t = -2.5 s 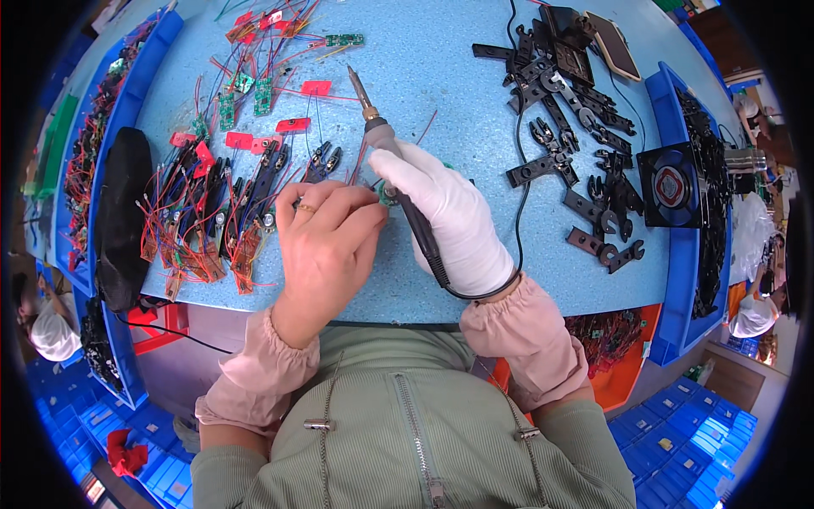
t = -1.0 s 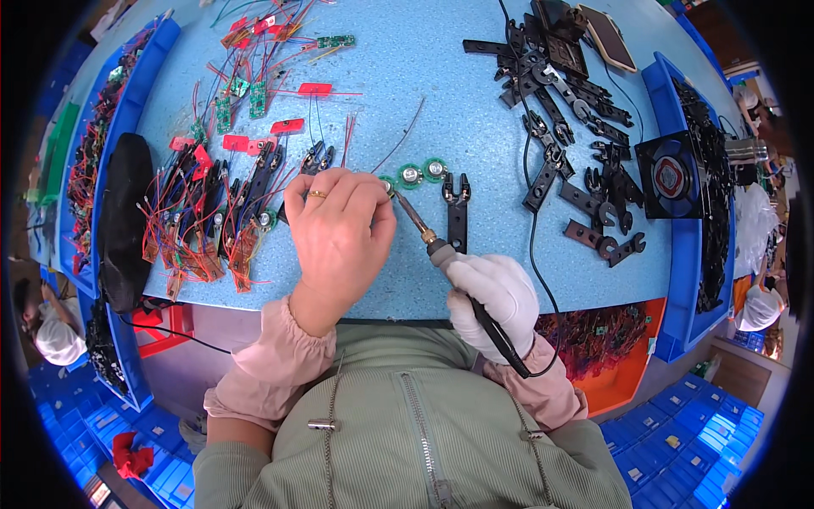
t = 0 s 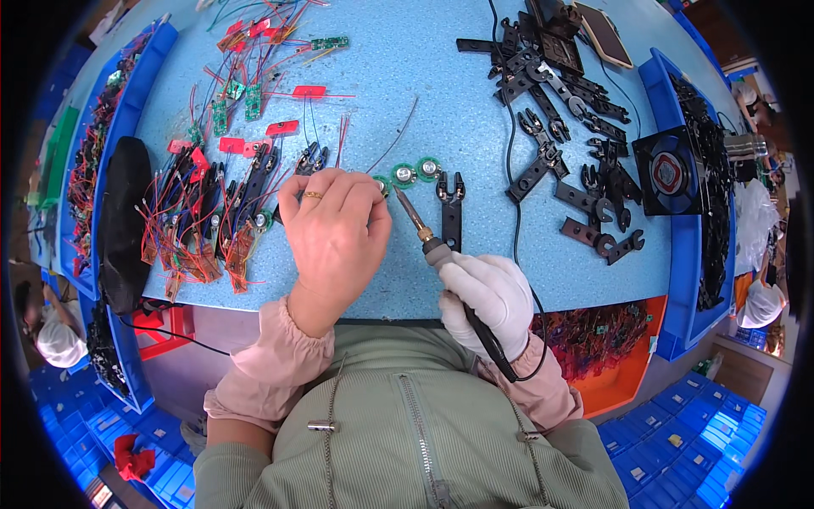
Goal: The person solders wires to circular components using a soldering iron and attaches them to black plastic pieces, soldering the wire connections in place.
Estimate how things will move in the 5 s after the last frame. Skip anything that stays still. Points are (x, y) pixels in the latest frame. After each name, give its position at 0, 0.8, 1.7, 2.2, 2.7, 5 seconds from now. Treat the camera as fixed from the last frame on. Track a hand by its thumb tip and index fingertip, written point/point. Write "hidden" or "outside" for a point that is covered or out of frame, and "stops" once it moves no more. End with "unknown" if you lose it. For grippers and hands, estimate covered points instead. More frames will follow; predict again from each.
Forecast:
soldering iron: (449, 266) (475, 244) (492, 178) (450, 158) (454, 164) (498, 264)
black forked plastic piece: (452, 213) (451, 223) (422, 231) stops
short thin black wire: (397, 136) (397, 136) (394, 165) (392, 185) (429, 186) (408, 210)
right hand: (439, 290)/(441, 268) (456, 277)/(457, 250) (470, 224)/(481, 187) (439, 197)/(435, 172) (436, 198)/(437, 183) (497, 279)/(504, 263)

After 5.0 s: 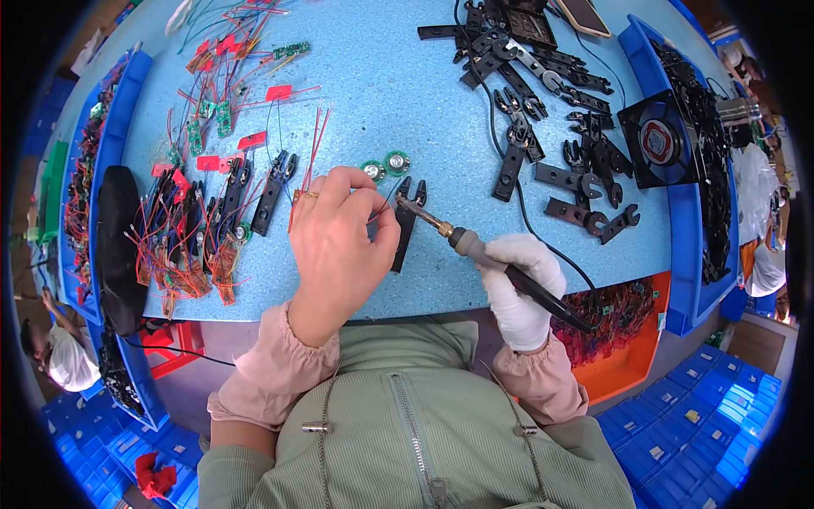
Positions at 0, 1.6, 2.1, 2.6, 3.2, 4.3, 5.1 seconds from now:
soldering iron: (481, 253) (496, 228) (497, 226) (463, 180) (429, 165) (492, 269) (527, 245)
black forked plastic piece: (404, 227) (404, 227) (404, 227) (404, 227) (406, 203) (412, 206) (413, 205)
right hand: (482, 270)/(485, 252) (488, 263)/(494, 232) (486, 264)/(493, 231) (453, 238)/(457, 193) (433, 214)/(414, 171) (488, 300)/(494, 276) (510, 284)/(523, 255)

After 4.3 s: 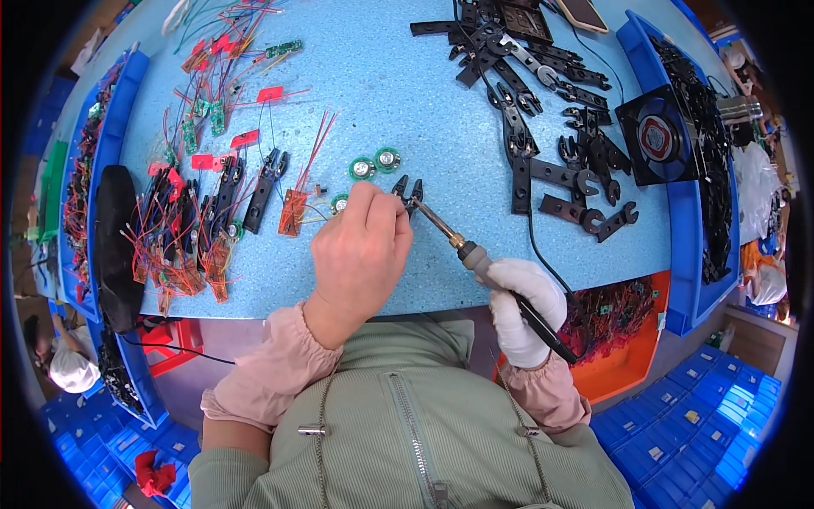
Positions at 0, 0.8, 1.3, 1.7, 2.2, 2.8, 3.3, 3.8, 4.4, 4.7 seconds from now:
soldering iron: (485, 267) (520, 243) (536, 138) (521, 151) (476, 166) (495, 167) (486, 168) (480, 170) (461, 150) (454, 152)
black forked plastic piece: (406, 204) (407, 202) (408, 203) (408, 202) (410, 202) (409, 199) (327, 220) (242, 161) stops
black forked plastic piece: (520, 174) (520, 174) (524, 169) (493, 170) (455, 215) (425, 221) stops
round green component: (341, 204) (341, 204) (341, 204) (341, 204) (341, 204) hidden hidden (241, 231) stops
circuit board with wires and red tag: (293, 213) (293, 213) (293, 213) (293, 213) (293, 213) (293, 213) (241, 224) (221, 223) (199, 222) (199, 222)
circuit board with wires and red tag: (284, 48) (284, 48) (284, 48) (284, 48) (284, 48) (284, 48) (284, 48) (284, 48) (284, 48) (302, 49)
left hand: (389, 217)/(393, 211) (387, 216)/(390, 212) (389, 217)/(389, 213) (386, 216)/(388, 211) (390, 217)/(389, 211) (395, 216)/(393, 206) (312, 246)/(300, 225) (247, 192)/(227, 179) (205, 103)/(209, 94) (288, 58)/(303, 37)
right hand: (482, 299)/(487, 275) (503, 282)/(516, 253) (521, 192)/(525, 139) (504, 215)/(514, 158) (462, 236)/(469, 176) (463, 232)/(489, 171) (462, 235)/(479, 175) (465, 236)/(469, 175) (434, 223)/(445, 159) (435, 220)/(447, 158)

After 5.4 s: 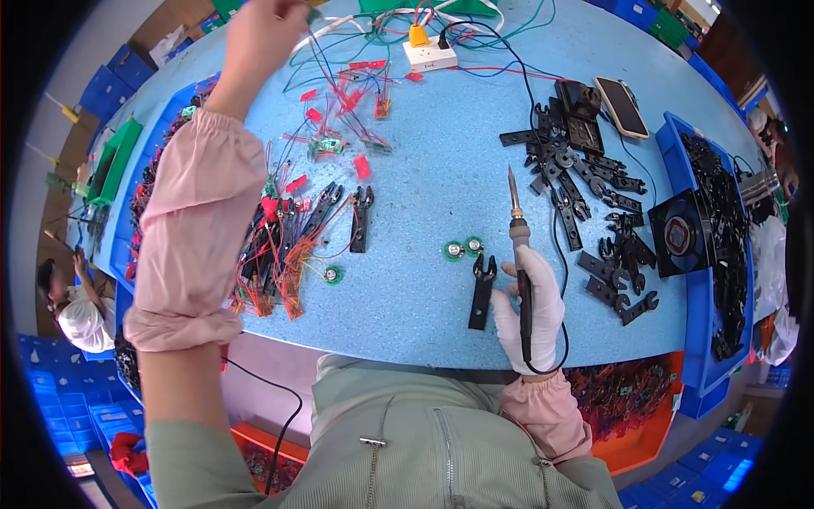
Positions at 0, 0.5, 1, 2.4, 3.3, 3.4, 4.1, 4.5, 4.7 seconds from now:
soldering iron: (521, 247) (522, 248) (515, 246) (439, 221) (515, 302) (513, 311) (499, 319) stops
round green component: (453, 249) (453, 249) (453, 249) (439, 258) stops
circuit board with wires and red tag: (312, 15) (351, 50) (400, 280) hidden hidden hidden hidden hidden hidden
left hand: (313, 25)/(314, 24) (332, 58)/(333, 56) (395, 288)/(400, 278) (415, 286)/(421, 281) (419, 276)/(427, 274) stops
right hand: (499, 295)/(516, 247) (499, 296)/(517, 250) (496, 298)/(509, 251) (450, 271)/(427, 221) (515, 326)/(523, 300) (515, 330)/(522, 303) (502, 338)/(501, 319) (499, 340)/(497, 324) (497, 342)/(494, 325)

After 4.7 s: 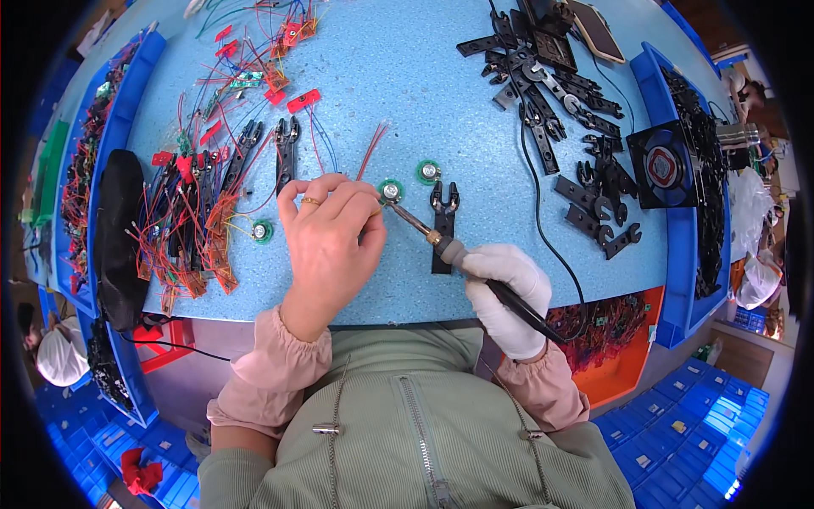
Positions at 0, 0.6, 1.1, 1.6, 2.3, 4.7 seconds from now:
soldering iron: (463, 260) (471, 261) (453, 198) (383, 150) (394, 146) (448, 280)
left hand: (365, 214)/(374, 212) (365, 214)/(372, 214) (367, 215)/(375, 212) (371, 215)/(377, 209) (385, 220)/(393, 216) unknown
right hand: (468, 285)/(464, 267) (475, 288)/(473, 265) (450, 253)/(446, 211) (394, 203)/(373, 154) (402, 204)/(381, 146) (439, 305)/(441, 284)

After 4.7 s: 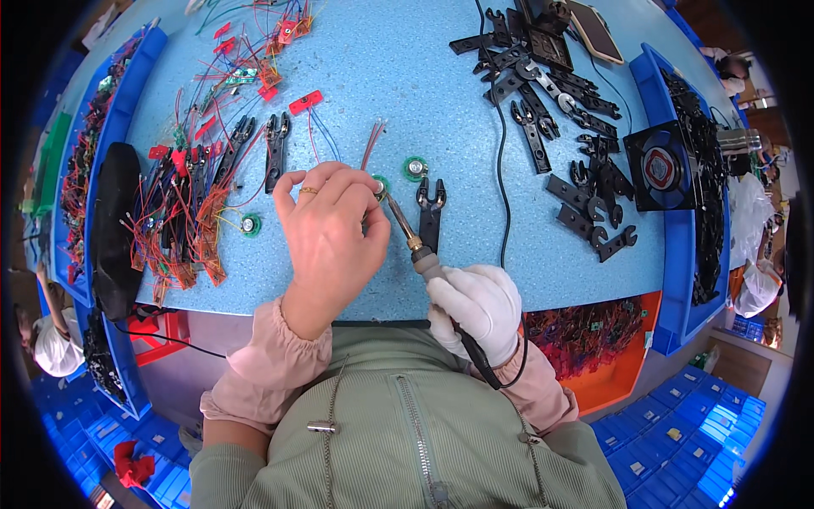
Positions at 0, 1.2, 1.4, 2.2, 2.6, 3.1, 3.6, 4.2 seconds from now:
soldering iron: (435, 279) (441, 201) (432, 188) (452, 192) (462, 180) (433, 149) (419, 152) (419, 153)
black forked plastic piece: (430, 219) (422, 232) (417, 236) (417, 247) stops
right hand: (425, 304)/(427, 282) (430, 258)/(426, 211) (424, 255)/(423, 202) (432, 248)/(446, 200) (441, 227)/(450, 191) (411, 185)/(411, 162) (399, 183)/(402, 166) (398, 189)/(401, 170)

